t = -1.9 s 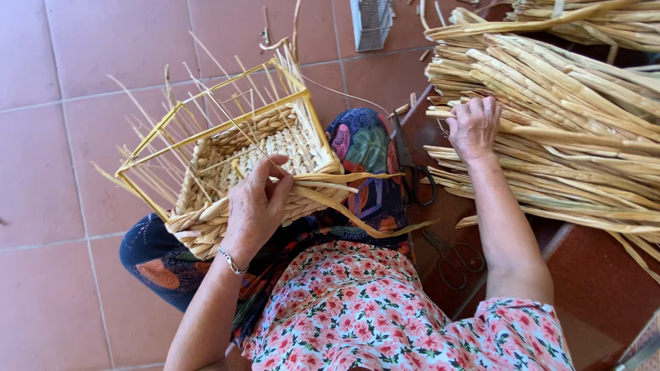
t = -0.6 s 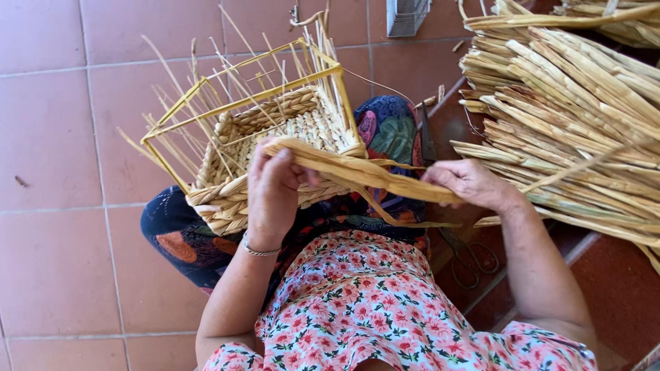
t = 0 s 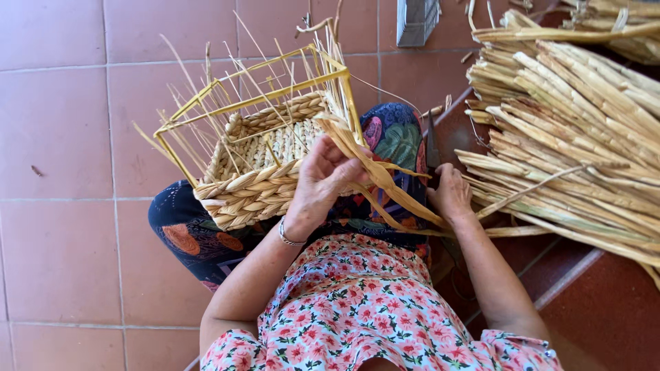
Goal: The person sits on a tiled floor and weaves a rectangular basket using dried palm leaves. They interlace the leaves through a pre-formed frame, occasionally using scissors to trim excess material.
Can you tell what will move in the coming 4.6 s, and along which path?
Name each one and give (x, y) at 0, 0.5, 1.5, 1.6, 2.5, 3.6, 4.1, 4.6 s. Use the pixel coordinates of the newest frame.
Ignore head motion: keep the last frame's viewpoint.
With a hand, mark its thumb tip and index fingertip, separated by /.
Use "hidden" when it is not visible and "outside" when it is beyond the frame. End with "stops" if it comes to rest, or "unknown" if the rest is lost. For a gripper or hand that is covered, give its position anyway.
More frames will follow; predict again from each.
large black scissors: (434, 165) (462, 156) (374, 200) (378, 198) (391, 207) (438, 155) (424, 156) (424, 156)
long dried palm leaf strip: (384, 181) (376, 166) (367, 167) (365, 167) (376, 173) (340, 176) (333, 185) (436, 309)
left hand: (352, 155)/(355, 138) (346, 138)/(348, 113) (344, 139)/(351, 134) (349, 142)/(357, 138) (367, 160)/(372, 162) (277, 143)/(279, 133) (249, 155)/(243, 150) (333, 260)/(337, 249)
right hand: (424, 187)/(439, 165) (464, 185)/(461, 146) (379, 225)/(396, 181) (381, 224)/(401, 174) (386, 222)/(397, 187) (437, 174)/(451, 145) (380, 202)/(378, 199) (513, 305)/(515, 276)

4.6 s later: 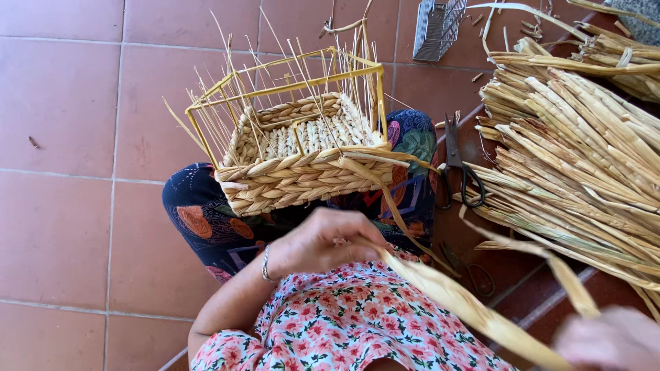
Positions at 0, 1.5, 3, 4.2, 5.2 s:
woven basket with yellow frame: (297, 134) (289, 125) stops
long dried palm leaf strip: (469, 307) (451, 149) (409, 166) (419, 128) (440, 78)
left hand: (371, 253)/(375, 242) (340, 141)/(333, 130) (367, 139)/(362, 132) (378, 149)/(374, 131) (376, 133)/(372, 126)
right hand: (540, 308)/(542, 281) (346, 152)/(359, 144) (386, 143)/(404, 140) (438, 136)/(447, 121) (565, 64)/(540, 45)

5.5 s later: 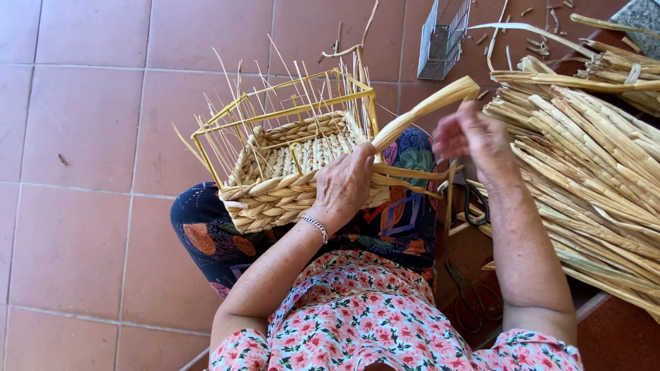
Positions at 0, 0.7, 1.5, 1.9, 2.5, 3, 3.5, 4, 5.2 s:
woven basket with yellow frame: (291, 150) (288, 149) (292, 151) (294, 151) (290, 147) (234, 124) (210, 124) (295, 99) (297, 108)
long dried palm leaf strip: (431, 104) (369, 68) (351, 90) (368, 112) (424, 165) (366, 116) (242, 129) (309, 116) (307, 119)
left hand: (372, 157)/(369, 154) (367, 151)/(362, 147) (367, 161)/(367, 149) (388, 160)/(369, 176) (387, 151)/(367, 162) (254, 109)/(250, 128) (137, 151)/(139, 164) (206, 150)/(206, 152) (226, 148)/(229, 153)
right hand: (471, 104)/(443, 128) (392, 85)/(391, 93) (396, 129)/(393, 119) (394, 156)/(393, 141) (455, 140)/(441, 142) (465, 98)/(457, 99) (304, 71)/(301, 78) (398, 54)/(392, 61) (379, 78)/(403, 88)

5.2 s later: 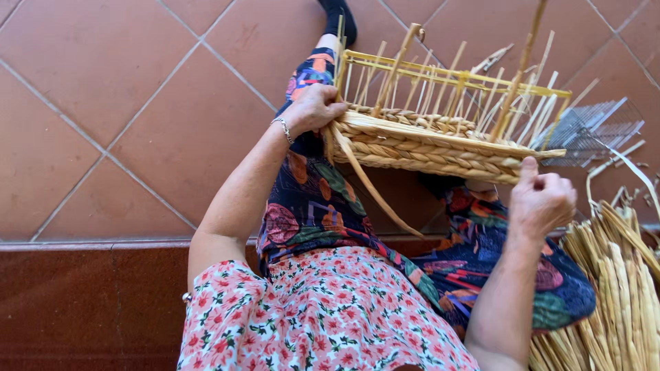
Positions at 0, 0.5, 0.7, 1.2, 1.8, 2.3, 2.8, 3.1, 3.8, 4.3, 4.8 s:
woven basket with yellow frame: (438, 124) (435, 117) (431, 113) (427, 108) (433, 113) stops
long dried palm leaf strip: (438, 139) (420, 137) (427, 140) (442, 139) (385, 155) (445, 171) (444, 184) (379, 154) (405, 126) (402, 115) (403, 117)
left hand: (347, 104)/(342, 107) (341, 109)/(339, 114) (342, 108)/(334, 122) (331, 120)/(331, 91) (350, 141)/(344, 125) (336, 127)/(337, 121) (346, 124)/(359, 104) (360, 117)/(363, 114) (361, 147)/(377, 113) (358, 135)/(378, 112) (366, 135)/(377, 113)
right hand: (526, 159)/(534, 181) (334, 143)/(343, 135) (347, 127)/(345, 121) (378, 129)/(379, 126) (377, 101)/(383, 101) (362, 122)/(378, 122) (372, 149)/(381, 131) (372, 154)/(380, 144) (394, 127)/(424, 125) (411, 117)/(445, 116) (408, 131)/(406, 122)

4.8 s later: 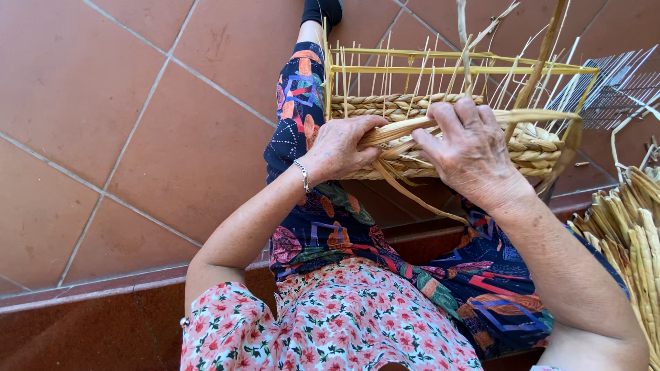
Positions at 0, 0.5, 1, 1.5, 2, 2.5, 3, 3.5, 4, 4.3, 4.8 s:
long dried palm leaf strip: (418, 126) (454, 114) (443, 114) (481, 131) (466, 150) (469, 177) (452, 139) (506, 168) (526, 161) (448, 175) (418, 163)
left hand: (378, 149)/(386, 122) (381, 152)/(368, 125) (378, 137)/(380, 133) (372, 152)/(377, 145) (368, 142)/(359, 134) (378, 120)/(367, 124) (377, 120)/(377, 116) (380, 116)/(372, 87) (381, 122)/(387, 125) (394, 163)/(381, 141) (381, 152)/(389, 142)
right hand: (426, 144)/(423, 136) (411, 191)/(409, 187) (429, 132)/(438, 131) (396, 130)/(404, 123) (372, 134)/(403, 140) (388, 144)/(407, 151) (391, 162)/(402, 153) (415, 134)/(425, 131) (438, 135)/(442, 128) (427, 122)/(425, 119) (406, 145)/(421, 126)

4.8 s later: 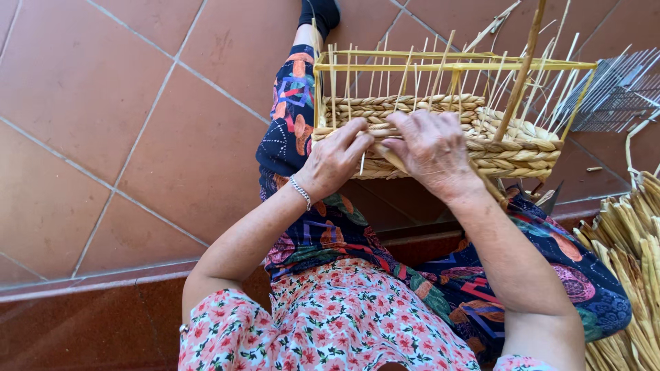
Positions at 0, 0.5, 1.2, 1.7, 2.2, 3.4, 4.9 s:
long dried palm leaf strip: (397, 161) (390, 169) (409, 168) (437, 160) (443, 158) (416, 133) (509, 155)
left hand: (361, 149)/(368, 139) (368, 138)/(363, 131) (371, 133)/(381, 125) (379, 156)/(374, 147) (382, 132)/(382, 123) (385, 148)/(385, 133) (392, 158)/(412, 132)
right hand: (385, 142)/(399, 123) (384, 148)/(404, 153) (407, 194)/(416, 197) (386, 159)/(383, 156) (377, 181)/(375, 180) (423, 130)/(433, 125) (424, 144)/(422, 131)

